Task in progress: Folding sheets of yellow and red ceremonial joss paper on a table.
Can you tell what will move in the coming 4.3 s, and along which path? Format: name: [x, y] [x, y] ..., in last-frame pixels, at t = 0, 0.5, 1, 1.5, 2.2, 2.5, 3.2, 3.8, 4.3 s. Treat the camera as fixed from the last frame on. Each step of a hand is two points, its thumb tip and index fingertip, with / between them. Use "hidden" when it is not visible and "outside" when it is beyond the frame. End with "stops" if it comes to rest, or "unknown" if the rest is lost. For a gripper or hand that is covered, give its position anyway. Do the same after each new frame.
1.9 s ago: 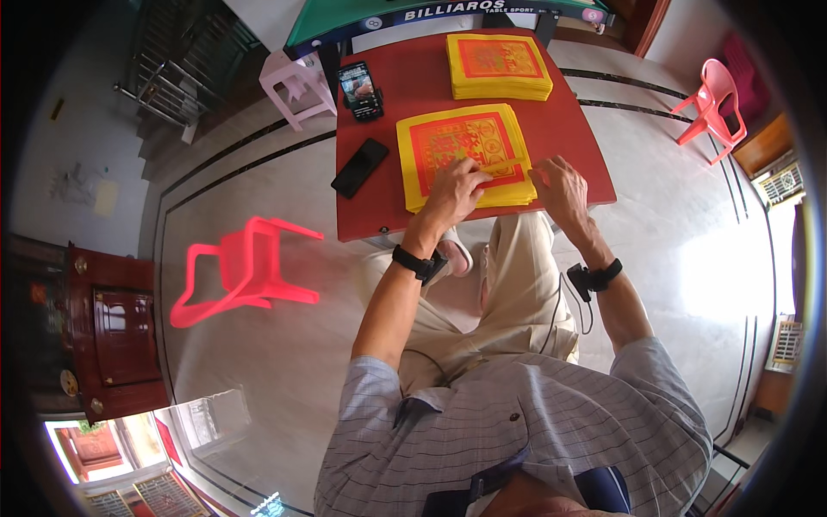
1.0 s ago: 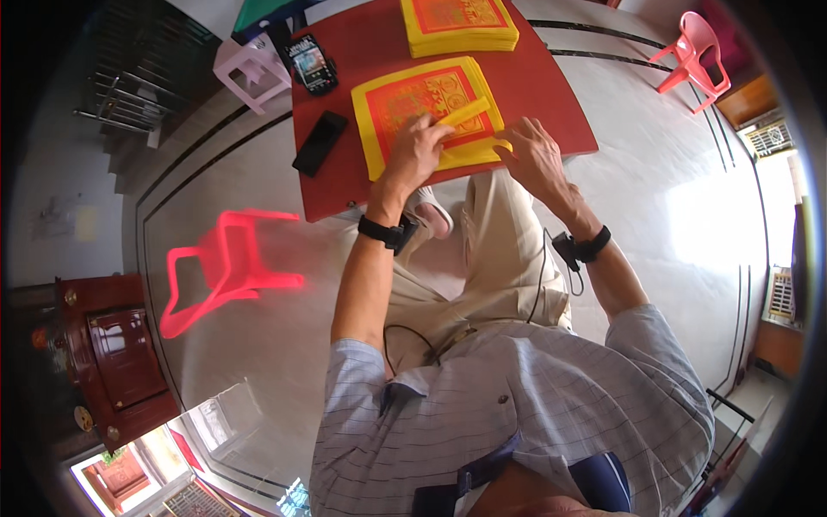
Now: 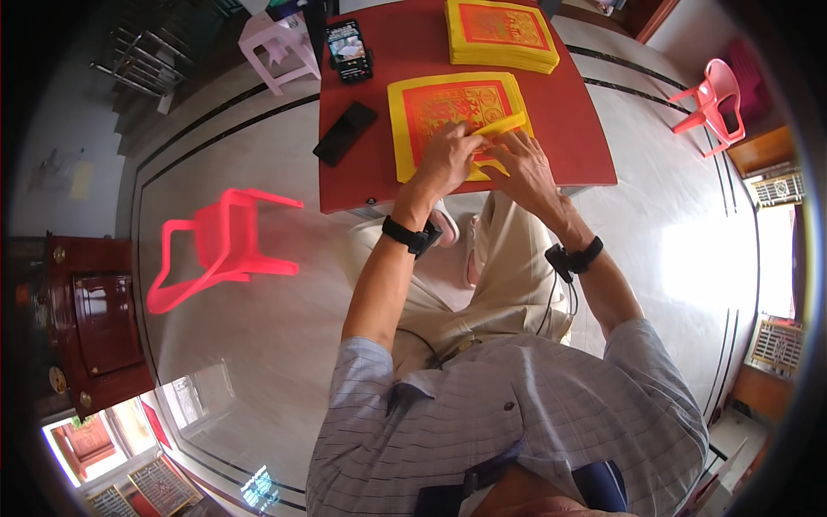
left hand: [470, 152]/[488, 143] [468, 152]/[483, 143] [469, 152]/[484, 144] [479, 160]/[499, 133] [471, 164]/[487, 152] [481, 166]/[486, 150] [465, 155]/[482, 140] stops
right hand: [488, 169]/[485, 151] [493, 170]/[490, 160] [509, 171]/[504, 162] [507, 153]/[509, 149] [512, 142]/[512, 136] [542, 150]/[546, 147] [516, 175]/[516, 163] [483, 173]/[479, 157] [479, 170]/[476, 154]

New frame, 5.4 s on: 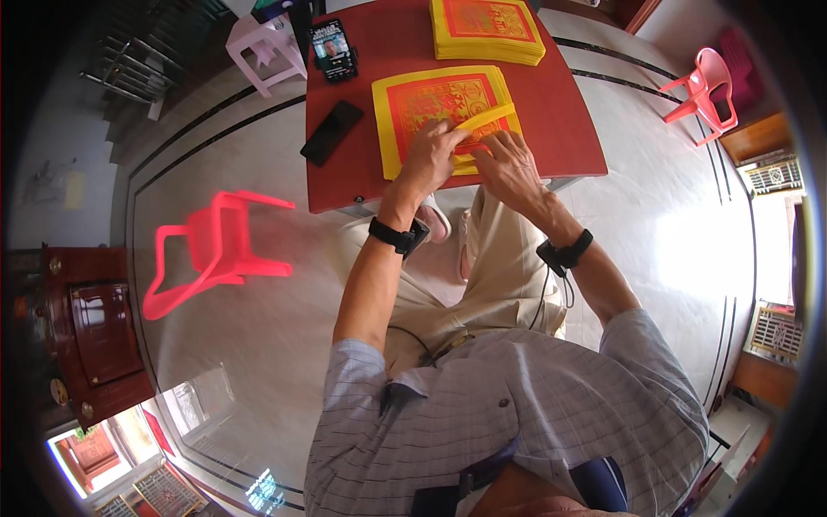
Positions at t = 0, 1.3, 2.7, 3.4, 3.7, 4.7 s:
right hand: [482, 166]/[479, 157] [488, 149]/[485, 140] [527, 152]/[530, 149] [486, 169]/[486, 153] [473, 168]/[469, 150] [475, 164]/[470, 155]

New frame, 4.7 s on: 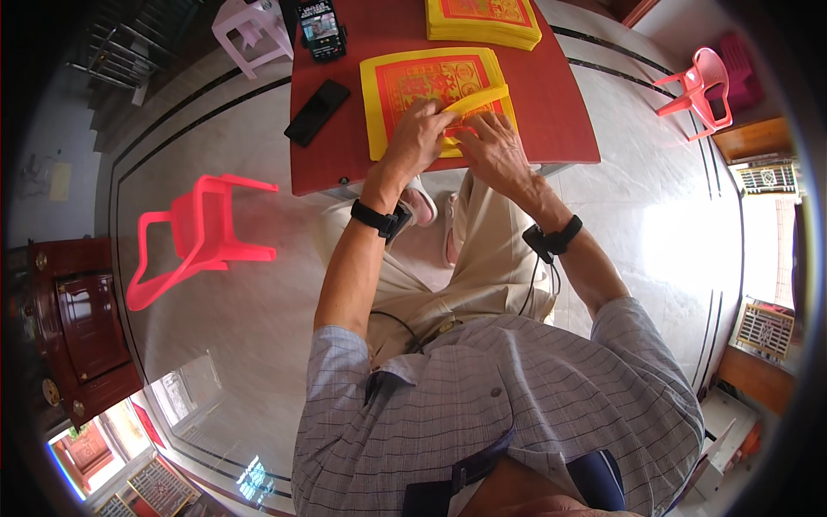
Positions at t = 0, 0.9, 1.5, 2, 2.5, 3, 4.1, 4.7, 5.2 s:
left hand: [437, 130]/[460, 114] [458, 134]/[465, 113] [439, 125]/[476, 99] [436, 132]/[461, 120] [452, 140]/[456, 120] [440, 131]/[455, 115] stops
right hand: [465, 146]/[460, 137] [470, 137]/[470, 130] [501, 123]/[501, 108] [488, 131]/[491, 126] [503, 138]/[504, 134] [507, 149]/[507, 145] [460, 148]/[456, 129] [463, 151]/[460, 142] [459, 143]/[456, 134]

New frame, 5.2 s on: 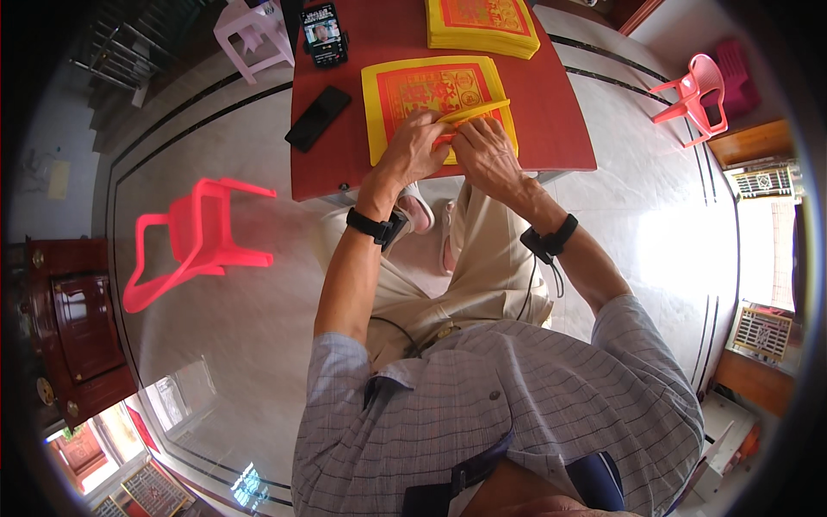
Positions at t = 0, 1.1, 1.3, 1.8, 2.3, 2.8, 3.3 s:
left hand: [442, 139]/[456, 124] [445, 150]/[468, 138] [453, 147]/[463, 132] [458, 153]/[463, 133] [446, 142]/[460, 123] stops
right hand: [459, 152]/[457, 143] [499, 120]/[500, 113] [503, 116]/[504, 109] [523, 147]/[525, 140] [506, 156]/[506, 145] [481, 161]/[480, 145] [496, 152]/[497, 138]

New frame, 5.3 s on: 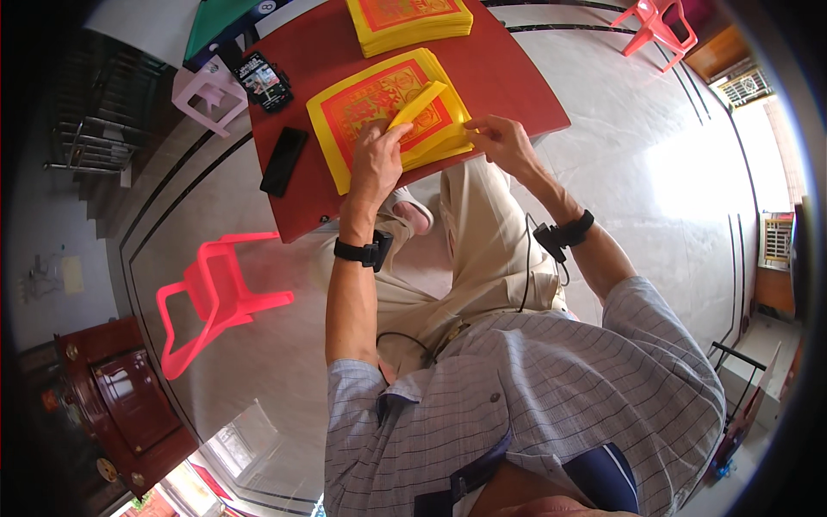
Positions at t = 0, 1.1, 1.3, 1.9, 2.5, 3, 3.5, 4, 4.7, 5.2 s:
left hand: [396, 143]/[409, 123] [400, 145]/[425, 118] [403, 151]/[423, 134] [423, 152]/[416, 133] [415, 150]/[412, 130] [403, 143]/[410, 125] [402, 140]/[412, 126] [403, 140]/[413, 124] [403, 140]/[414, 123] [423, 142]/[417, 126]
right hand: [472, 138]/[467, 129] [451, 91]/[443, 102] [452, 89]/[442, 100] [479, 123]/[476, 132] [480, 140]/[481, 144] [472, 148]/[473, 143] [427, 158]/[423, 141] [426, 153]/[419, 136] [428, 153]/[424, 146] [447, 141]/[438, 131]

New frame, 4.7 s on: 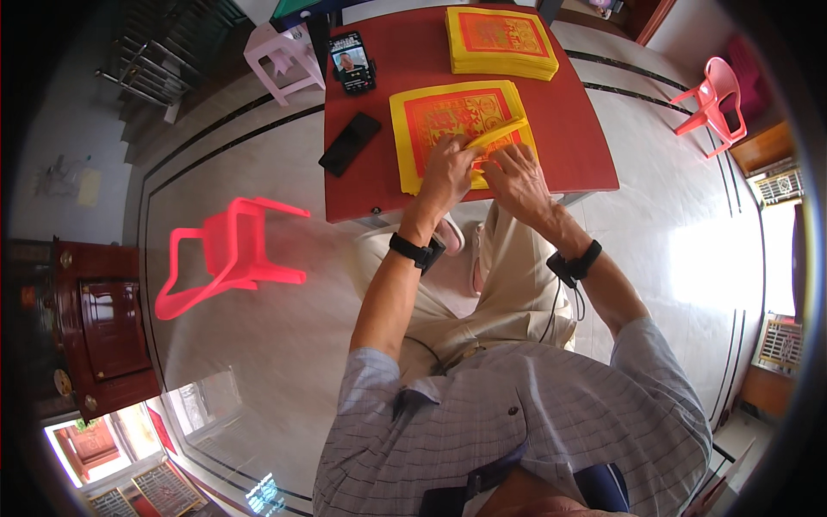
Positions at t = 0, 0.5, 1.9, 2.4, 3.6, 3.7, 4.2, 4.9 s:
left hand: [470, 160]/[485, 148] [489, 167]/[486, 151] [481, 173]/[485, 155] [480, 172]/[486, 154] [472, 162]/[485, 149] stops
right hand: [491, 178]/[489, 171] [510, 173]/[504, 162] [551, 158]/[554, 155] [549, 180]/[549, 177] [515, 182]/[515, 169] [511, 182]/[511, 168] [487, 183]/[486, 165] [489, 180]/[488, 161]

